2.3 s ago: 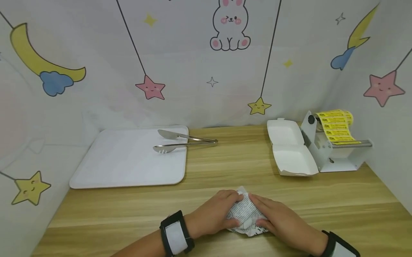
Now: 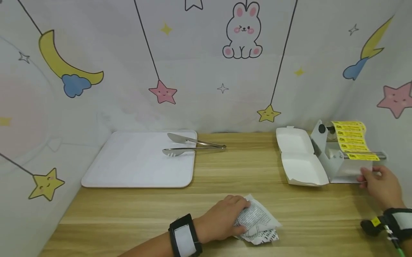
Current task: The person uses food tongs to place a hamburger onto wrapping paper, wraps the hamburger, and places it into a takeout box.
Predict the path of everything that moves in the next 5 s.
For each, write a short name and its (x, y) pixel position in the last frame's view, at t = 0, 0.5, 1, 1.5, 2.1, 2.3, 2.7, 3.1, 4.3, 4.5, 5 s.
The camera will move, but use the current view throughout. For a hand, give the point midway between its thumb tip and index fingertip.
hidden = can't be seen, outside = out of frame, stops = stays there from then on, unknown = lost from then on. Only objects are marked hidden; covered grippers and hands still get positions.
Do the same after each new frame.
yellow sticker label: (363, 157) (357, 155) (319, 180) (266, 214) (252, 225) (254, 228) (255, 230) (255, 229) (253, 222) stops
right hand: (363, 168) (348, 160) (374, 149) (260, 212) (248, 232) (249, 237) (246, 223) (246, 225) (248, 222) stops

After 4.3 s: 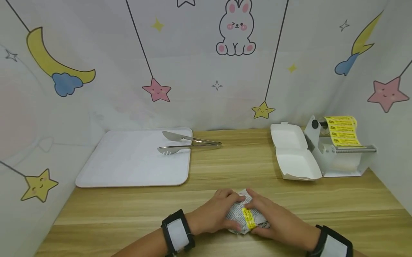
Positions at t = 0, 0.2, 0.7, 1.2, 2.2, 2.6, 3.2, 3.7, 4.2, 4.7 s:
hamburger wrapped in printed paper: (246, 213) (246, 214) (245, 213) (244, 212) (217, 187) (213, 184) stops
yellow sticker label: (248, 218) (249, 218) (247, 217) (243, 216) (217, 191) (216, 190) stops
clamshell takeout box: (294, 151) (294, 151) (294, 151) (294, 151) (294, 151) (294, 151) (292, 152) (289, 156) (276, 170) (259, 194)
left hand: (240, 211) (240, 211) (239, 210) (235, 207) (211, 182) (250, 166) (287, 177) (286, 191) (270, 210) (250, 252)
right hand: (243, 218) (242, 216) (241, 216) (241, 211) (268, 193) (293, 173) (303, 174) (300, 176) (284, 198) (271, 229)

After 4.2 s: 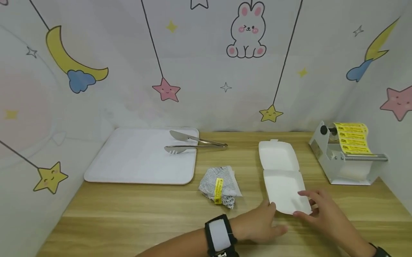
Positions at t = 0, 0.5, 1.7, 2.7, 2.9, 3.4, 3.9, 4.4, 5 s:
hamburger wrapped in printed paper: (219, 186) (219, 186) (219, 186) (218, 185) (217, 186) (230, 181) (268, 221) (269, 231) (271, 230)
yellow sticker label: (218, 191) (218, 191) (218, 191) (217, 189) (216, 189) (231, 186) (270, 227) (270, 237) (271, 237)
clamshell takeout box: (283, 174) (265, 197) (264, 207) stops
left hand: (276, 214) (253, 256) (205, 174) (209, 182) (208, 183) (220, 179) (254, 217) (250, 220) (249, 217)
right hand: (290, 203) (276, 233) (239, 181) (216, 185) (216, 184) (229, 179) (262, 218) (262, 227) (260, 225)

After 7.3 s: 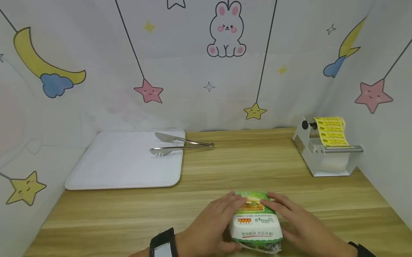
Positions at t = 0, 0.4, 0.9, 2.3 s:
right hand: (263, 213) (255, 225) (248, 225) unknown

